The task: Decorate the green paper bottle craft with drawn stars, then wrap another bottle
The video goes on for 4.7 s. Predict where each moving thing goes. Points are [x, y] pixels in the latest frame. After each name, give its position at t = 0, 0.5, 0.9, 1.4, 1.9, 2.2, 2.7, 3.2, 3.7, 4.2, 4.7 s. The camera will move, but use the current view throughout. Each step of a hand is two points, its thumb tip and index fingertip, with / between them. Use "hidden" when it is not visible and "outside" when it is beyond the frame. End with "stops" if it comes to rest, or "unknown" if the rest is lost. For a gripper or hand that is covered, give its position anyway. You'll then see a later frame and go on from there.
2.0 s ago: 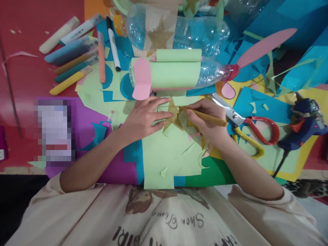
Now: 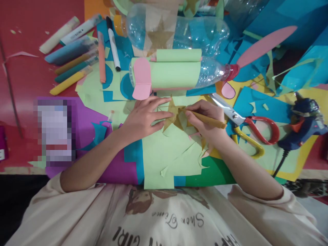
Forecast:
mustard yellow marker: [204, 118] [203, 118] [221, 114] [201, 116] [186, 117] [188, 117] [186, 118] [190, 118] [187, 117] [188, 117] [191, 118]
left hand: [163, 120]/[171, 117] [164, 120]/[171, 117] [165, 121]/[173, 110] [165, 120]/[170, 99] stops
right hand: [186, 113]/[189, 117] [185, 114]/[188, 115] [202, 103]/[201, 107] [181, 113]/[180, 111] [171, 117]/[172, 117] [172, 115]/[172, 116] [172, 117]/[172, 118] [174, 116]/[177, 120] [171, 116]/[173, 118] [172, 116]/[175, 119] [175, 115]/[178, 119]

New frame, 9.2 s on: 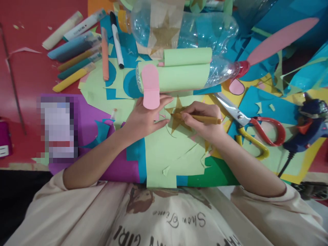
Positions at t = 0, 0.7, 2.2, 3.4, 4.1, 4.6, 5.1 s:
mustard yellow marker: [198, 118] [200, 118] [206, 115] [203, 114] [207, 112] stops
right hand: [182, 115]/[186, 122] [184, 114]/[189, 121] [189, 112]/[193, 120] [187, 111]/[191, 119] [190, 107]/[192, 115] stops

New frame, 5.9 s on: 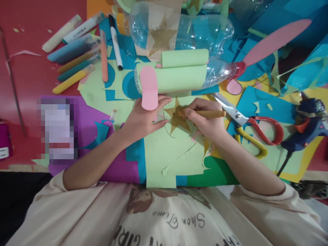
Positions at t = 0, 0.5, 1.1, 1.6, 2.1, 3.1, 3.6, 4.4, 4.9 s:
mustard yellow marker: [201, 113] [257, 111] [243, 76] [247, 88] [253, 103] [238, 102] [228, 103] [211, 114] [205, 119]
bottle airplane with green paper wings and red cap: [182, 79] [182, 78] [178, 70] [158, 69] [172, 70] [177, 75] [177, 78] [175, 84] [176, 83]
left hand: [166, 119]/[171, 101] [166, 119]/[171, 101] [163, 111]/[170, 100] [169, 119]/[168, 92] [165, 115]/[165, 84] [150, 103]/[158, 84] [167, 115]/[171, 98] [163, 119]/[167, 103] [167, 126]/[166, 101]
right hand: [186, 111]/[191, 119] [244, 87]/[223, 82] [207, 94]/[225, 80] unknown

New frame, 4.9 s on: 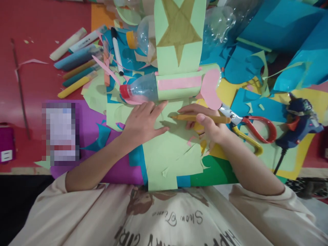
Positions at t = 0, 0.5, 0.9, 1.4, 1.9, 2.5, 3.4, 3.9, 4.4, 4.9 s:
mustard yellow marker: [201, 118] [224, 109] [190, 118] [184, 118] [187, 118] [195, 118] [211, 114] [217, 116] [215, 122] [216, 122]
right hand: [195, 114]/[179, 115] [206, 101]/[202, 110] [173, 118]/[173, 118] [169, 119]/[168, 120] [173, 119]/[171, 120] [180, 117]/[180, 120] [194, 113]/[200, 117] [200, 114]/[205, 121] [198, 116]/[197, 118] [199, 117]/[201, 119]

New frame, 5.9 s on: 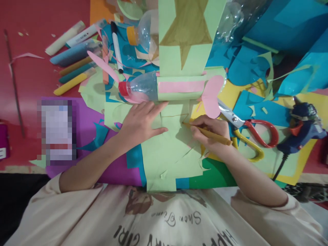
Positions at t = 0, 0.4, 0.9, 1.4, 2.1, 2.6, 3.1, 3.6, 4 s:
mustard yellow marker: [208, 134] [202, 140] [193, 148] [191, 151] [198, 120] [196, 116] [196, 117] [196, 121] [197, 124]
right hand: [192, 128]/[192, 131] [187, 134]/[188, 139] [180, 140]/[181, 147] [177, 144]/[178, 150] [188, 118]/[185, 111] [185, 117]/[184, 110] [184, 117]/[182, 111] [185, 120]/[182, 116] [185, 121]/[181, 120]

